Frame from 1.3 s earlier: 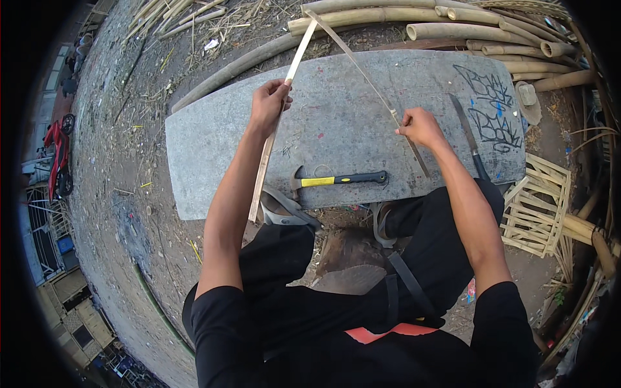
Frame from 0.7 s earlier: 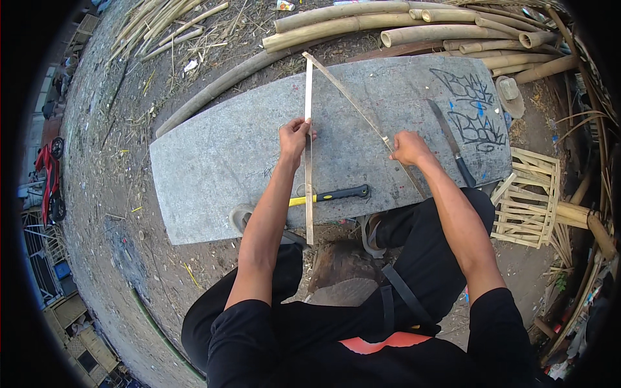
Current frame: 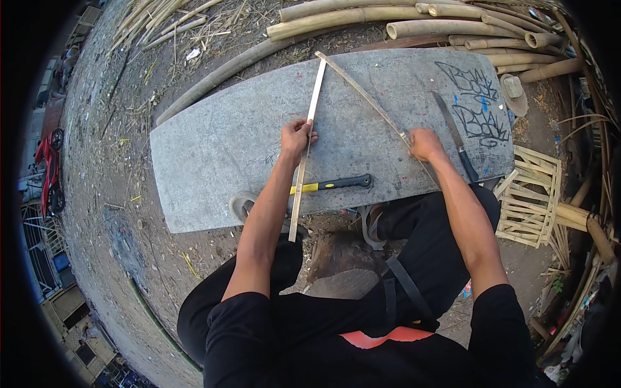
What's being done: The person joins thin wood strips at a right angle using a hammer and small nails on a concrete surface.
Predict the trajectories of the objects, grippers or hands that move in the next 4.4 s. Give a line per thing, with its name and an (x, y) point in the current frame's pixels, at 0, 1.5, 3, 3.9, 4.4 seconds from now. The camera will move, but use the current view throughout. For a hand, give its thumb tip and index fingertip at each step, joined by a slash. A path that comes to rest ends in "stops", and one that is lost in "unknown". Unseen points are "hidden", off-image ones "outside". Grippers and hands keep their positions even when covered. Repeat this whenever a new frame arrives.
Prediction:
joined pair of thin wood strips: (323, 59) (325, 78) (329, 67) (319, 66) (333, 62)
yellow and black claw hammer: (322, 185) (317, 178) (425, 126) (414, 129) (418, 135)
left hand: (310, 121)/(311, 122) (219, 98)/(214, 82) (305, 198)/(287, 182) (313, 195)/(304, 184) (267, 167)/(261, 153)
right hand: (411, 152)/(414, 142) (350, 181)/(343, 170) (432, 159)/(437, 153) (432, 157)/(435, 155) (433, 162)/(434, 161)

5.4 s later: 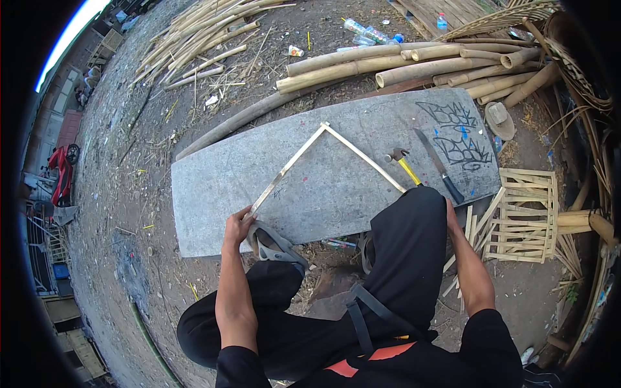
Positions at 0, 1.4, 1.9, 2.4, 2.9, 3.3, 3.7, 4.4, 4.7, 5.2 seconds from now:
yellow and black claw hammer: (411, 175) (410, 177) (410, 167) (391, 112) (381, 99) (381, 97) (379, 98) (374, 101) (373, 102) (358, 125)
left hand: (255, 215)/(251, 206) (252, 209)/(250, 201) (255, 209)/(252, 202) (262, 192)/(256, 184) (334, 132)/(318, 124) (334, 132)/(319, 129) (335, 133)/(322, 129) (333, 132)/(320, 128) (331, 134)/(317, 125) (323, 146)/(320, 133)
right hand: (430, 203)/(429, 202) (429, 201)/(430, 199) (426, 195)/(428, 192) (408, 143)/(416, 143) (390, 134)/(394, 139) (390, 131)/(394, 138) (388, 131)/(393, 139) (384, 132)/(391, 139) (384, 133)/(393, 139) (373, 160)/(384, 148)

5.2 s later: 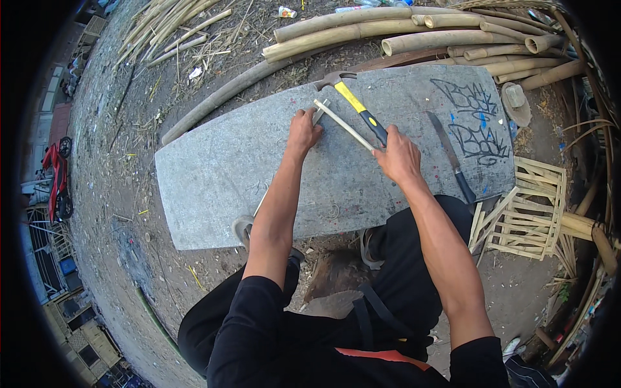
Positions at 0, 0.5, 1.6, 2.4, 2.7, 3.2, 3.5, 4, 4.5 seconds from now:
joined pair of thin wood strips: (321, 106) (317, 90) (256, 101) (255, 99) (92, 23) (342, 199) (332, 197) (329, 181) (328, 184)
yellow and black claw hammer: (359, 108) (354, 95) (336, 71) (340, 66) (403, 44) (493, 90) (476, 77) (460, 74) (454, 72)
left hand: (317, 127)/(313, 111) (316, 101)/(319, 95) (272, 96)/(259, 100) (262, 83)/(245, 112) (137, 19)/(153, 46) (319, 169)/(322, 142) (319, 189)/(335, 165) (324, 183)/(333, 165) (324, 191)/(329, 168)
right hand: (376, 152)/(389, 136) (362, 145)/(377, 130) (323, 148)/(341, 128) (326, 143)/(344, 121) (364, 105)/(379, 98) (430, 89)/(442, 105) (415, 97)/(431, 109) (406, 102)/(423, 111) (402, 104)/(419, 111)

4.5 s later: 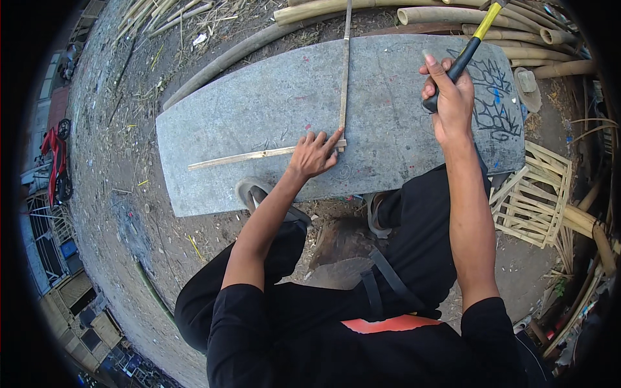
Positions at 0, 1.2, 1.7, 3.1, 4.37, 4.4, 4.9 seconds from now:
yellow and black claw hammer: (479, 35) (401, 28) (397, 32) (391, 124) (375, 132) (375, 132) (385, 149)
left hand: (334, 153)/(341, 129) (309, 132)/(308, 114) (284, 139)/(281, 132) (337, 140)/(332, 137) (338, 143)/(340, 140) (338, 144)/(340, 140) (341, 142)/(333, 123)
right hand: (427, 58)/(443, 68) (386, 78)/(399, 85) (385, 81)/(395, 87) (398, 158)/(411, 162) (395, 160)/(399, 149) (395, 160)/(400, 150) (403, 179)/(408, 169)

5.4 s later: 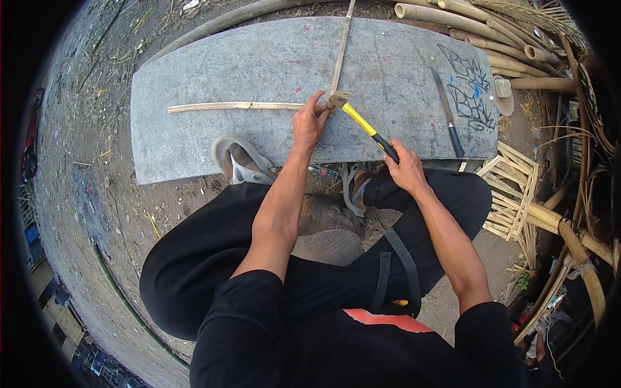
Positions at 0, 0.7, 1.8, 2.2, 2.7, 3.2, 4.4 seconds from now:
yellow and black claw hammer: (369, 129) (369, 130) (369, 132) (372, 129) (370, 120) (423, 102) (503, 293)
left hand: (330, 111)/(323, 92) (329, 112)/(322, 95) (330, 112)/(323, 95) (330, 110)/(323, 95) (330, 110)/(324, 99) (334, 107)/(333, 101) (339, 104)/(339, 98)
right hand: (386, 156)/(389, 146) (387, 152)/(387, 142) (386, 152)/(385, 142) (387, 151)/(385, 140) (385, 146)/(386, 135) (426, 149)/(427, 143) (475, 304)/(478, 300)

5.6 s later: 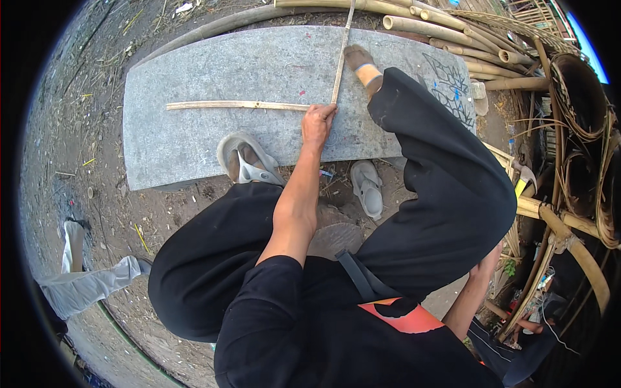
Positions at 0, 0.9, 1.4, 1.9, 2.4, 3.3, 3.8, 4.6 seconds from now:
yellow and black claw hammer: (519, 189) (362, 62) (368, 132) (354, 143) (350, 146) stops
right hand: (492, 227)/(494, 217) (364, 95)/(366, 95) (361, 153)/(366, 160) (346, 161)/(352, 169) stops

